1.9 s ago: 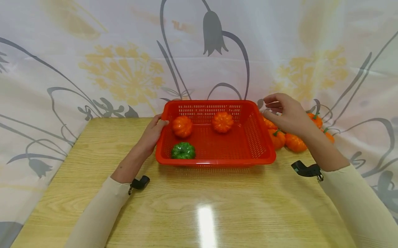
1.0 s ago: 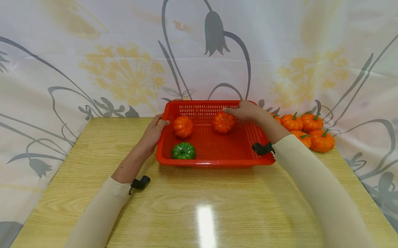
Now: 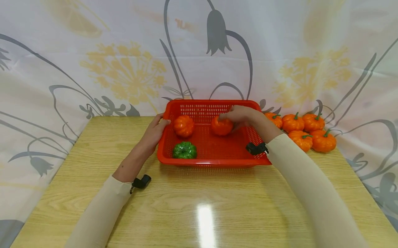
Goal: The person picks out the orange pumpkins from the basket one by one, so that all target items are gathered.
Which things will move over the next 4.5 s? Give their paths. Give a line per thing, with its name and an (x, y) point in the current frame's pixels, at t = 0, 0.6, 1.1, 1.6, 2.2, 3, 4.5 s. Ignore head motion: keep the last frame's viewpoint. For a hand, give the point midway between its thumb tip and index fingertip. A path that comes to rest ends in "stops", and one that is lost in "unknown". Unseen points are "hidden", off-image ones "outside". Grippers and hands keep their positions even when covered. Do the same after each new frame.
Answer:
small orange pumpkin: (222, 125) (220, 125) (226, 123) (238, 125) (261, 129) (286, 138) (283, 162)
right hand: (222, 121) (223, 120) (229, 121) (242, 125) (266, 130) (291, 139) (283, 162)

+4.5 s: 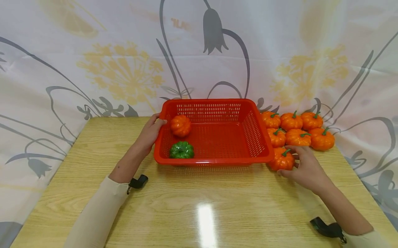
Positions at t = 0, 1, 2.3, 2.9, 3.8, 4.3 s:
right hand: (281, 160) (291, 146) (220, 106) (200, 105) (185, 115) (184, 117)

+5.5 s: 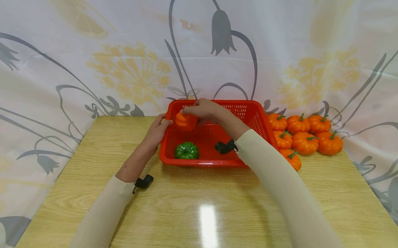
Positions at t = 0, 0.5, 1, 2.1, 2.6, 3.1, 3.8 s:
small orange pumpkin: (186, 121) (188, 118) (197, 124) (230, 147) (251, 151) (270, 154) (294, 157)
right hand: (189, 113) (191, 113) (200, 120) (236, 144) (258, 150) (279, 153) (303, 155)

